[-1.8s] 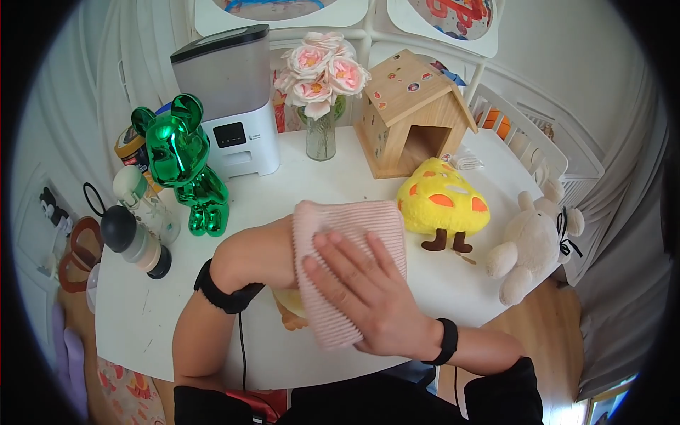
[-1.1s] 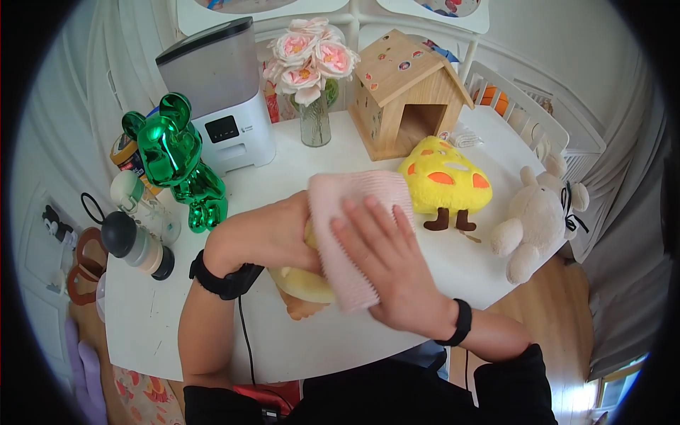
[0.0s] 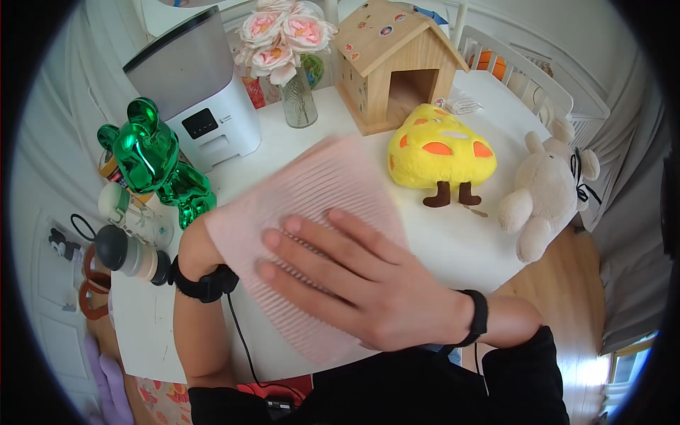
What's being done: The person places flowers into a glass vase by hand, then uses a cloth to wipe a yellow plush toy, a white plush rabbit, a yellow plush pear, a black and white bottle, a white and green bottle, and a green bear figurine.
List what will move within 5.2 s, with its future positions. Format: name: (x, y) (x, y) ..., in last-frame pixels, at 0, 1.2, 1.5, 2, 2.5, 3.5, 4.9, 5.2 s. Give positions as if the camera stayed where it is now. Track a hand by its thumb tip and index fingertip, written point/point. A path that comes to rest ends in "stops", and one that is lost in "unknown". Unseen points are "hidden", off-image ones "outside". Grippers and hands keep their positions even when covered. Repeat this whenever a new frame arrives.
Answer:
pale yellow plush dog with biscuit: hidden (302, 238) (290, 233) (305, 229) (299, 226) (327, 231) (288, 260) (286, 222)
pink ribbed cloth: (313, 234) (357, 191) (323, 197) (386, 157) (366, 208) (351, 188) (273, 188) (301, 261)
left hand: (321, 266)/(329, 186) (293, 267)/(304, 181) (270, 235)/(266, 194) (283, 198)/(266, 110) (290, 184)/(298, 135) (305, 166)/(306, 131) (289, 286)/(267, 187) (283, 299)/(269, 208)
right hand: (340, 284)/(292, 241) (360, 248)/(331, 180) (350, 246)/(307, 187) (353, 253)/(326, 128) (386, 259)/(362, 190) (378, 225)/(336, 153) (298, 224)/(262, 175) (360, 303)/(293, 292)

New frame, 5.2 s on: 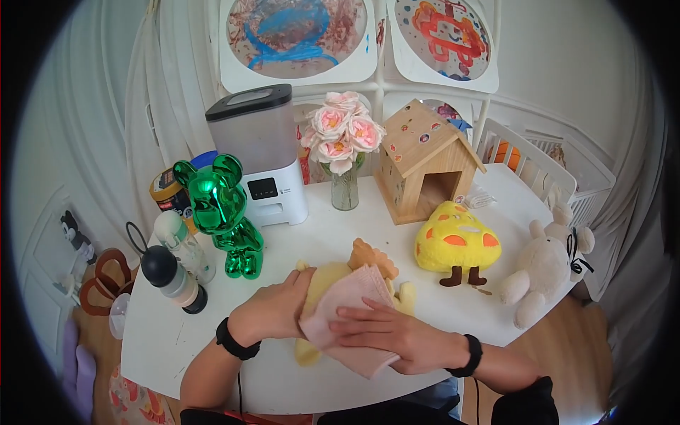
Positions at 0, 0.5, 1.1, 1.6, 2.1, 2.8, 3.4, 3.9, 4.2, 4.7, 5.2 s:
pale yellow plush dog with biscuit: (335, 285) (352, 308) (364, 301) (356, 302) (347, 301) (358, 302) (338, 294) (376, 278) (345, 282) (351, 319) (356, 275)
pink ribbed cloth: (348, 313) (374, 269) (450, 271) (436, 342) (387, 310) (386, 275) (386, 317) (357, 316) (380, 305) (361, 270) (397, 315)
left hand: (322, 344)/(321, 273) (346, 333)/(338, 260) (344, 336)/(349, 266) (335, 333)/(347, 266) (336, 335)/(349, 268) (372, 332)/(355, 247) (329, 334)/(337, 249) (325, 347)/(333, 264) (317, 342)/(330, 273) (325, 349)/(335, 288) (327, 349)/(333, 279)
right hand: (387, 350)/(341, 334) (394, 305)/(371, 264) (446, 330)/(430, 290) (457, 368)/(438, 360) (411, 345)/(386, 304) (398, 318)/(396, 254) (418, 356)/(384, 325) (364, 358)/(343, 319) (412, 343)/(382, 320) (382, 282)/(365, 251) (434, 315)/(419, 290)

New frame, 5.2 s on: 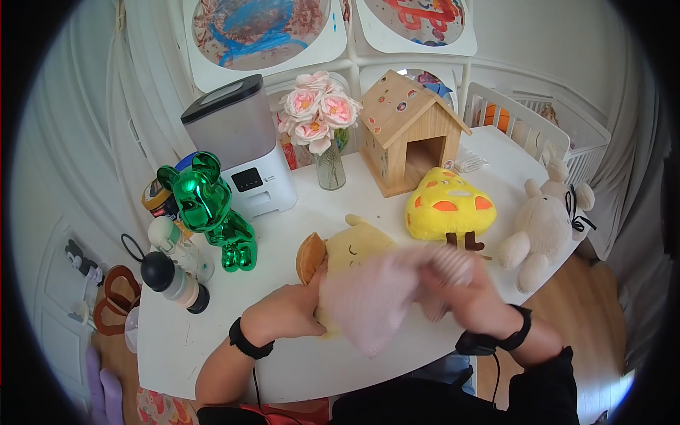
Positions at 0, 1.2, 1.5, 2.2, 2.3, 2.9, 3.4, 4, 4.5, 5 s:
pale yellow plush dog with biscuit: (345, 253) (283, 250) (263, 235) (312, 237) (311, 241) (304, 242) (311, 253) (312, 260) (316, 262) (324, 254)
pink ribbed cloth: (382, 289) (340, 257) (327, 262) (329, 314) (343, 315) (350, 286) (415, 325) (412, 327) (412, 329) (395, 254)
left hand: (325, 331)/(323, 260) (321, 278)/(301, 223) (282, 226)/(312, 209) (267, 212)/(303, 209) (274, 213)/(306, 210) (283, 221)/(319, 221) (333, 263)/(318, 220) (312, 233)/(314, 227) (331, 254)/(316, 224) (311, 240)/(317, 217)
right hand: (421, 286)/(404, 261) (372, 306)/(329, 257) (371, 309)/(316, 269) (365, 329)/(337, 311) (378, 327)/(354, 311) (401, 322)/(355, 309) (423, 322)/(408, 308) (421, 322)/(404, 312) (420, 323)/(404, 313) (396, 299)/(380, 254)

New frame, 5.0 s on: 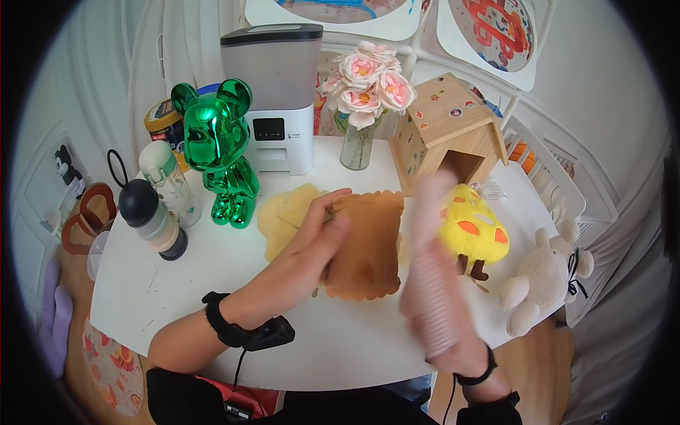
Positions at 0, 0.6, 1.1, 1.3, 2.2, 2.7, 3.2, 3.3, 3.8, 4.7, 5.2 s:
pale yellow plush dog with biscuit: (348, 242) (342, 251) (345, 248) (330, 214) (357, 248) (354, 248) (357, 247) (351, 246) (352, 245) (371, 218) (387, 187)
pink ribbed cloth: (428, 266) (364, 205) (389, 221) (360, 248) (411, 219) (431, 229) (441, 232) (400, 240) (409, 236) (522, 257) (423, 288)
left hand: (344, 224)/(349, 197) (317, 190)/(356, 203) (331, 199)/(366, 210) (318, 189)/(356, 199) (337, 206)/(368, 213) (335, 200)/(366, 208) (337, 204)/(366, 208) (336, 205)/(362, 208) (337, 203)/(363, 207) (316, 170)/(347, 167) (301, 141)/(337, 147)
right hand: (413, 314)/(414, 262) (391, 250)/(371, 200) (418, 260)/(401, 225) (387, 292)/(359, 270) (432, 265)/(424, 233) (430, 273)/(435, 250) (443, 274)/(445, 259) (409, 299)/(409, 294) (408, 310)/(414, 296) (545, 297)/(558, 247) (407, 318)/(398, 295)

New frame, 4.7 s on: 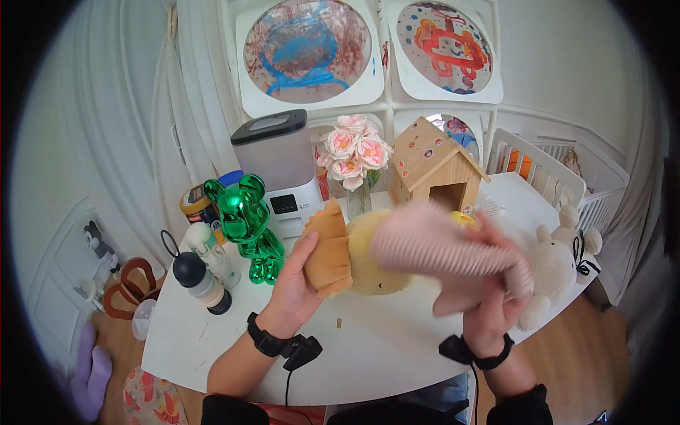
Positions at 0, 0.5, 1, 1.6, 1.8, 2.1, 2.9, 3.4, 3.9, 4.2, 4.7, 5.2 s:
pale yellow plush dog with biscuit: (356, 255) (368, 232) (369, 284) (407, 289) (406, 289) (373, 280) (400, 280) (353, 258) (334, 271) (322, 266) (344, 253) (317, 267)
pink ribbed cloth: (446, 255) (404, 298) (447, 271) (468, 320) (488, 291) (411, 293) (432, 330) (436, 290) (354, 203) (351, 210) (294, 270) (368, 337)
left hand: (311, 231)/(336, 224) (301, 213)/(326, 212) (377, 249)/(395, 252) (367, 249)/(387, 254) (370, 251)/(389, 256) (370, 248)/(386, 249) (373, 299)/(362, 239) (321, 290)/(346, 272) (312, 299)/(339, 287) (301, 290)/(337, 279) (290, 292)/(324, 281) (298, 286)/(328, 283)
right hand: (482, 280)/(476, 240) (397, 322)/(383, 304) (421, 312)/(426, 269) (470, 329)/(464, 314) (477, 311)/(485, 288) (417, 333)/(411, 316) (441, 355)/(443, 343) (422, 330)/(428, 301) (363, 219)/(358, 189) (357, 225)/(344, 196) (306, 327)/(271, 309) (372, 376)/(367, 371)

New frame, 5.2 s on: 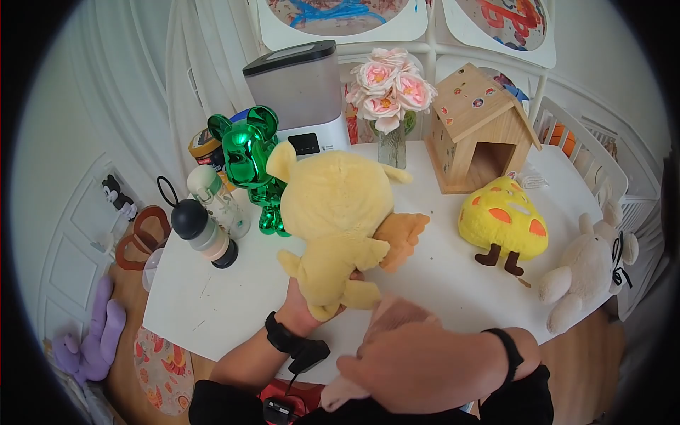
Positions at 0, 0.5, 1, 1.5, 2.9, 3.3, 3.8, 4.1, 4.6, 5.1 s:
pale yellow plush dog with biscuit: (336, 223) (335, 295) (314, 254) (327, 199) (370, 248) (372, 248) (380, 270) (375, 260) (378, 249) (386, 232)
pink ribbed cloth: (388, 324) (345, 203) (333, 198) (325, 267) (396, 188) (396, 183) (382, 202) (386, 179) (391, 160) (407, 145)
left hand: (310, 244)/(347, 243) (330, 267)/(358, 260) (318, 257)/(355, 244) (313, 258)/(350, 246) (317, 240)/(310, 211) (315, 247)/(312, 211) (329, 252)/(329, 220) (324, 243)/(329, 227) (317, 245)/(324, 231) (327, 271)/(325, 221)
right hand: (384, 375)/(379, 367) (380, 243)/(331, 183) (366, 235)/(327, 161) (348, 315)/(321, 291) (395, 192)/(390, 185) (397, 193)/(392, 191) (379, 216)/(372, 207) (395, 197)/(386, 177) (404, 184)/(396, 151) (413, 172)/(406, 139)

